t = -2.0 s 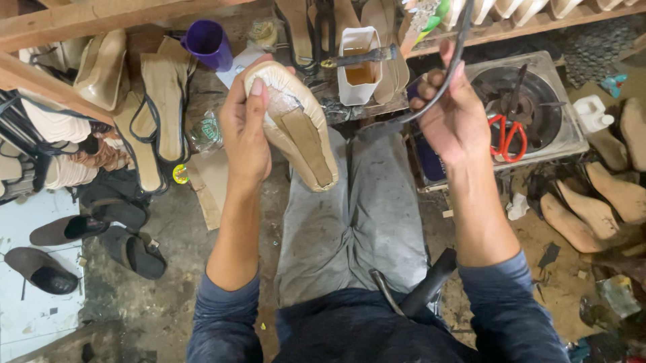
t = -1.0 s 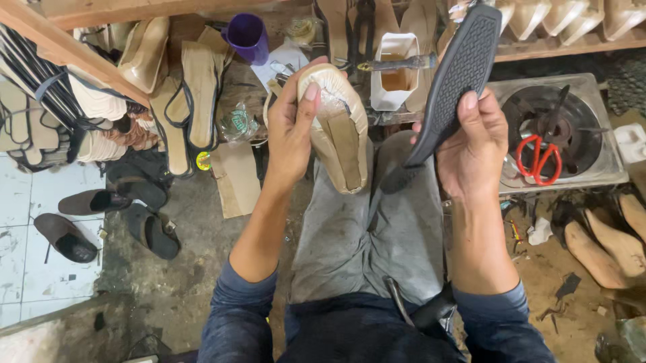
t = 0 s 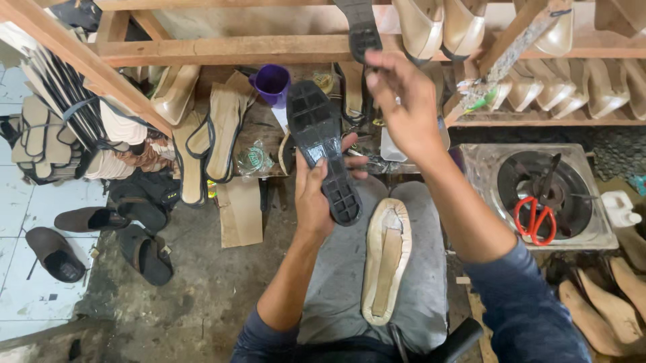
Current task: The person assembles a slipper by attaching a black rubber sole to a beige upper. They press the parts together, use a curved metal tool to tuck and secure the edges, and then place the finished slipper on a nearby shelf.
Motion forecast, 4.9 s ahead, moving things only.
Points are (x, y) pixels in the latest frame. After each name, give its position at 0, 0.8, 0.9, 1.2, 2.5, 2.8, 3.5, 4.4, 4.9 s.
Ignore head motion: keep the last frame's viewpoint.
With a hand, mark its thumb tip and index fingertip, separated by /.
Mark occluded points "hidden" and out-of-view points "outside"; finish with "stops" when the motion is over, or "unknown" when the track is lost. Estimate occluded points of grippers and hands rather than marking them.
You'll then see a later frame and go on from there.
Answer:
black rubber sole: (323, 149) (281, 132) (281, 134) (283, 131) hidden hidden hidden (300, 13) outside
black rubber sole: (358, 20) (289, 110) (299, 119) (299, 119) (467, 175) (438, 167) (464, 149) (327, 0) (353, 4)
left hand: (319, 159)/(317, 127) (282, 130)/(272, 101) (288, 133)/(277, 104) (293, 129)/(280, 98) unknown
right hand: (372, 77)/(370, 59) (326, 178)/(346, 101) (343, 164)/(351, 105) (351, 166)/(357, 110) (481, 194)/(483, 158) (453, 183)/(456, 143) (479, 161)/(474, 117) outside unknown

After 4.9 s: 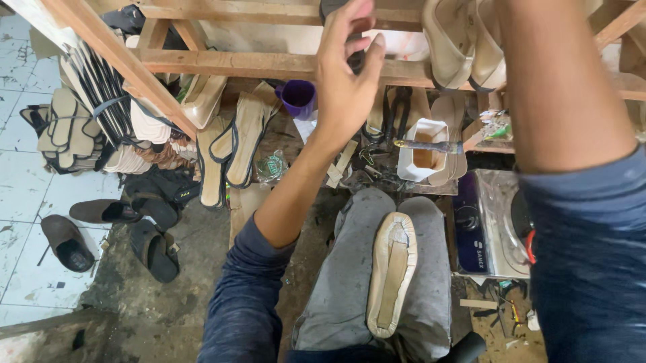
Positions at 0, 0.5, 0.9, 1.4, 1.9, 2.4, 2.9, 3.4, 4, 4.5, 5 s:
beige shoe upper: (392, 274) (392, 274) (392, 274) (392, 295) (380, 236) (376, 230) (375, 208) (380, 210) (401, 327) (388, 214) (385, 206)
black rubber sole: (345, 25) (338, 78) (338, 78) (338, 78) (338, 78) hidden hidden hidden hidden hidden hidden
black rubber sole: (397, 41) (483, 76) (445, 183) (488, 222) (513, 233) (498, 223) (483, 221) (433, 233) (524, 212) (436, 235) (401, 238)
left hand: (377, 41)/(365, 6) (369, 60)/(411, 26) (398, 220)/(427, 217) (402, 272)/(401, 251) (393, 249)/(374, 218) (383, 232)/(370, 198) (384, 193)/(373, 164) (385, 193)/(383, 161) outside (401, 210)/(400, 168) (406, 216)/(401, 179)

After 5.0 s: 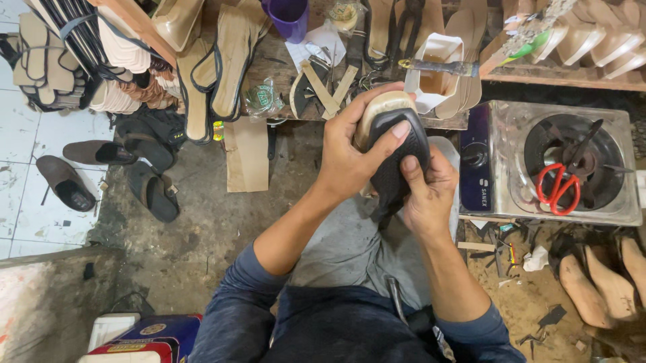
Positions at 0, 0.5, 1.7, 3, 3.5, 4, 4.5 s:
beige shoe upper: (382, 126) (381, 127) (368, 149) (336, 139) (343, 137) (356, 136) (355, 141)
black rubber sole: (396, 159) (395, 159) (376, 175) (332, 156) (351, 123) (364, 128) (358, 141)
left hand: (402, 128)/(399, 85) (397, 126)/(397, 92) (375, 144)/(378, 114) (316, 110)/(313, 85) (339, 70)/(340, 57) (369, 113)/(354, 59) (373, 149)/(365, 103)
right hand: (410, 158)/(405, 150) (408, 159)/(401, 157) (381, 170)/(381, 176) (348, 171)/(354, 183) (365, 129)/(359, 142) (374, 140)/(367, 148) (374, 157)/(368, 164)

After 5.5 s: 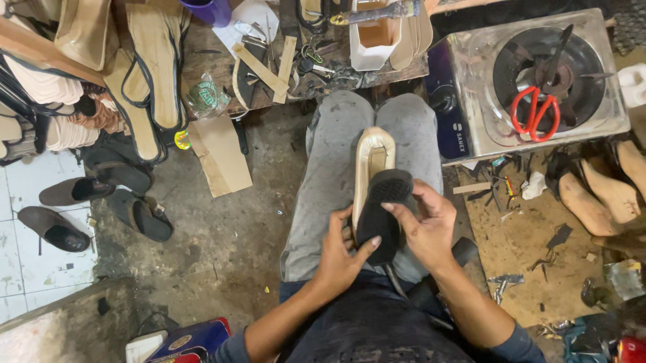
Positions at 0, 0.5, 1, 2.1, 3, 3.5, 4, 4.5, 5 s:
beige shoe upper: (371, 187) (372, 171) (369, 166) (367, 160) (389, 106) (372, 107) (363, 111) (341, 124) (356, 127)
black rubber sole: (384, 215) (375, 197) (371, 184) (366, 176) (390, 141) (373, 145) (366, 141) (338, 153) (355, 152)
left hand: (380, 236)/(358, 204) (366, 187)/(357, 163) (364, 177)/(355, 154) (364, 165)/(358, 114) (406, 154)/(417, 88) (395, 162)/(398, 104) (376, 144)/(369, 109) (335, 165)/(326, 130) (329, 154)/(319, 129)
right hand: (388, 204)/(395, 189) (379, 190)/(399, 161) (380, 183)/(394, 157) (376, 176)/(404, 100) (400, 140)/(427, 111) (386, 141)/(410, 131) (369, 136)/(406, 108) (334, 160)/(345, 142) (350, 161)/(358, 137)

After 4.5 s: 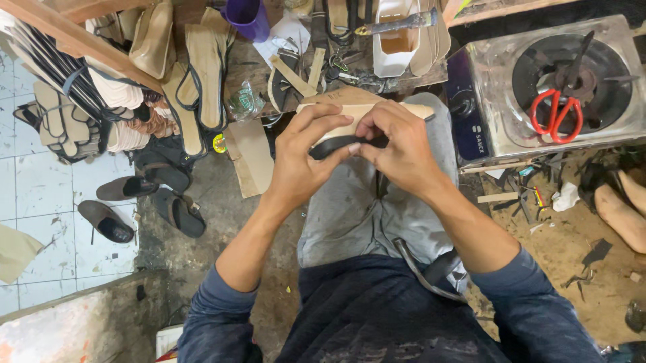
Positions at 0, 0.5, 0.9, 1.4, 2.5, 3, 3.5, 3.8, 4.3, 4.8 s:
beige shoe upper: (361, 116) (376, 123) (376, 123) (377, 128) (361, 137) (361, 140) (369, 140) (371, 139) (378, 125) (370, 129)
black rubber sole: (358, 142) (374, 145) (375, 144) (378, 149) (364, 154) (367, 158) (375, 159) (377, 158) (387, 143) (374, 148)
left hand: (355, 152)/(348, 119) (351, 148)/(343, 124) (357, 149)/(345, 125) (364, 154)/(357, 124) (402, 148)/(403, 112) (404, 157)/(402, 118) (408, 152)/(408, 122) (407, 152)/(407, 122) (413, 141)/(408, 104) (369, 154)/(356, 120)
right hand: (355, 150)/(365, 133) (370, 154)/(377, 131) (369, 150)/(376, 142) (391, 152)/(398, 137) (415, 147)/(414, 135) (420, 150)/(424, 133) (417, 152)/(418, 120) (418, 152)/(418, 125) (420, 126)/(426, 94) (375, 160)/(384, 124)

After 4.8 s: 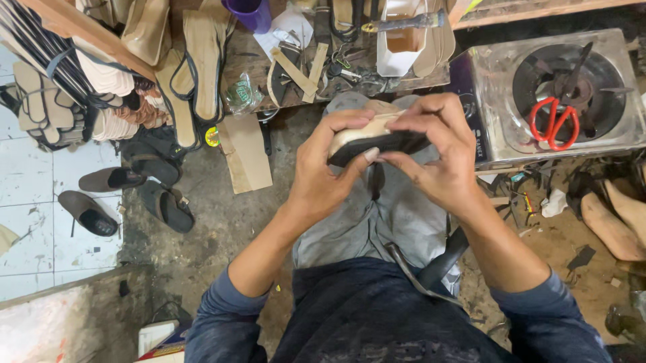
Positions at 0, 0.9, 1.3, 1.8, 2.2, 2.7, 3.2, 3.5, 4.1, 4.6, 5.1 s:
beige shoe upper: (378, 126) (373, 135) (374, 139) (371, 135) (365, 134) (361, 133) (364, 133) (368, 134) (366, 134) stops
black rubber sole: (382, 146) (372, 159) (371, 163) (369, 159) (366, 154) (368, 153) (373, 152) (373, 154) (369, 154) (364, 154) (361, 156)
left hand: (376, 151)/(365, 116) (359, 160)/(358, 132) (363, 171)/(356, 142) (354, 163)/(341, 133) (343, 156)/(334, 131) (368, 162)/(370, 147) (377, 154)/(369, 148) (378, 154)/(372, 148) (351, 161)/(349, 142) (352, 159)/(346, 150) (338, 163)/(326, 134)
right hand: (381, 159)/(394, 122) (379, 166)/(393, 144) (376, 155)/(389, 142) (368, 163)/(378, 152) (360, 161)/(370, 137) (405, 161)/(409, 128) (404, 156)/(410, 126) (395, 163)/(394, 126) (387, 159)/(380, 123) (372, 157)/(368, 126) (355, 162)/(348, 128)

